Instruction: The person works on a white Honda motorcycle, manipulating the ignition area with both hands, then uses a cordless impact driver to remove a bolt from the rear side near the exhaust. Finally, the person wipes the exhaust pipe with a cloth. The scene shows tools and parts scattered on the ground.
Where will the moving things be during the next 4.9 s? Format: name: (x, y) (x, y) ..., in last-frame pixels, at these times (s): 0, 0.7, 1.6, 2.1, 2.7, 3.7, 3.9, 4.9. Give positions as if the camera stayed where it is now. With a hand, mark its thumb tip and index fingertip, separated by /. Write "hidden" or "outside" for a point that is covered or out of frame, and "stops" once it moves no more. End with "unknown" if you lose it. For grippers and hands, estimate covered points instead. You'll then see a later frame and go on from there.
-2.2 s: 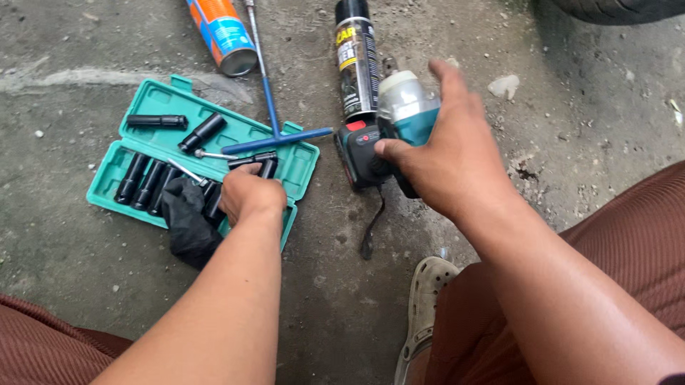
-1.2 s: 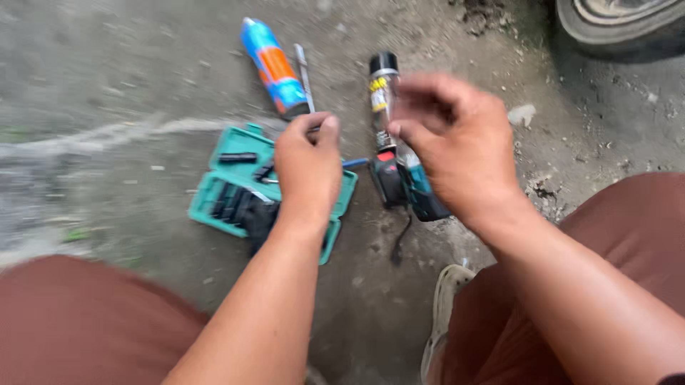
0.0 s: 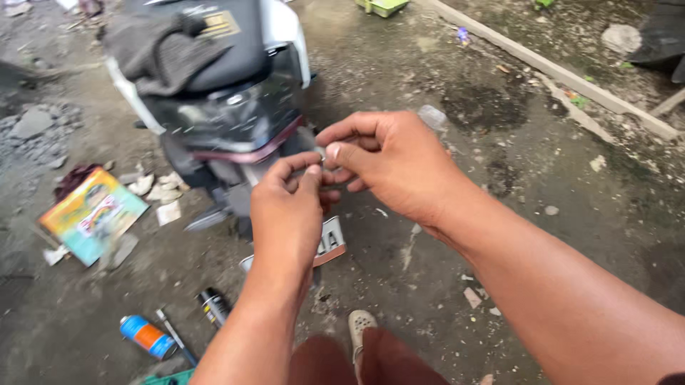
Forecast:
gray cloth rag: (161, 51) (161, 51) (214, 2) (271, 12) outside outside outside (393, 39)
left hand: (314, 167)/(322, 158) (353, 29)/(342, 33) (267, 49)/(258, 64) (263, 41)/(251, 60) (282, 20)/(257, 35) outside/(287, 3) outside/(297, 11) (391, 24)/(389, 35)
right hand: (335, 155)/(323, 147) (398, 1)/(389, 10) (232, 49)/(208, 20) (294, 39)/outside (332, 14)/(317, 11) (338, 15)/(316, 12) (343, 5)/(325, 14) (389, 6)/(387, 20)

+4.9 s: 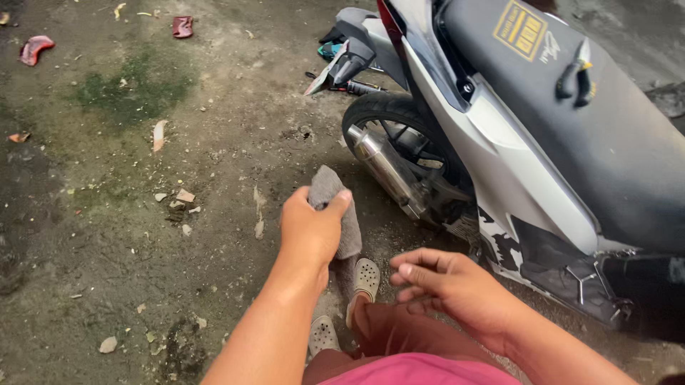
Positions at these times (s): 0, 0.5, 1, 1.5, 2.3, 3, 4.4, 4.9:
gray cloth rag: (336, 209) (333, 219) (395, 236) (350, 194) (344, 115) (340, 107) (356, 181) (360, 181)
left hand: (341, 187)/(339, 195) (303, 175)/(325, 209) (396, 222)/(390, 218) (328, 176)/(334, 166) (312, 80)/(304, 64) (337, 88)/(343, 78) (340, 156)/(345, 157) (341, 170)/(345, 171)
right hand: (409, 262)/(397, 264) (410, 267)/(399, 270) (446, 234)/(425, 228) (373, 202)/(364, 206) (348, 90)/(359, 91) (341, 109)/(348, 103) (377, 175)/(366, 163) (369, 174)/(362, 163)

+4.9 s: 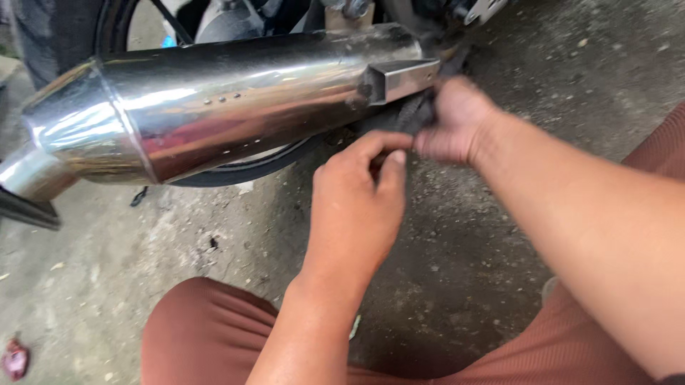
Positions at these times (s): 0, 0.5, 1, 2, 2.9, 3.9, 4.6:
gray cloth rag: (428, 105) (453, 45) (481, 15) (495, 25) outside hidden hidden
left hand: (399, 152)/(406, 139) (378, 60)/(382, 46) (380, 15)/outside outside outside outside outside
right hand: (422, 76)/(390, 83) (464, 9)/(477, 2) outside (503, 2)/outside outside outside outside

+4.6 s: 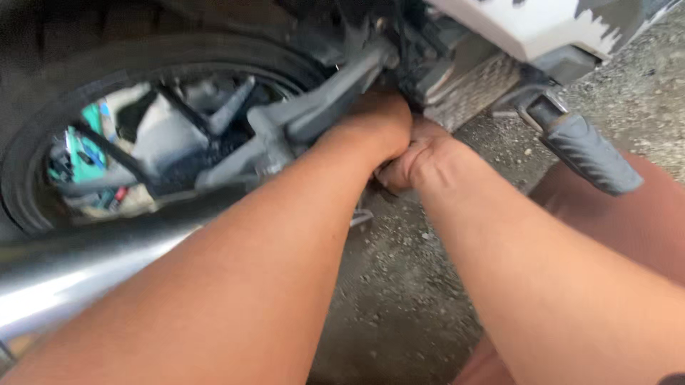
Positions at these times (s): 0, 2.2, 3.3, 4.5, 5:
gray cloth rag: hidden hidden (326, 218) (271, 293) (268, 291)
left hand: (397, 114)/(389, 111) (349, 297)/(350, 285) (288, 271)/(304, 244) (195, 288)/(201, 282) (203, 273)/(203, 279)

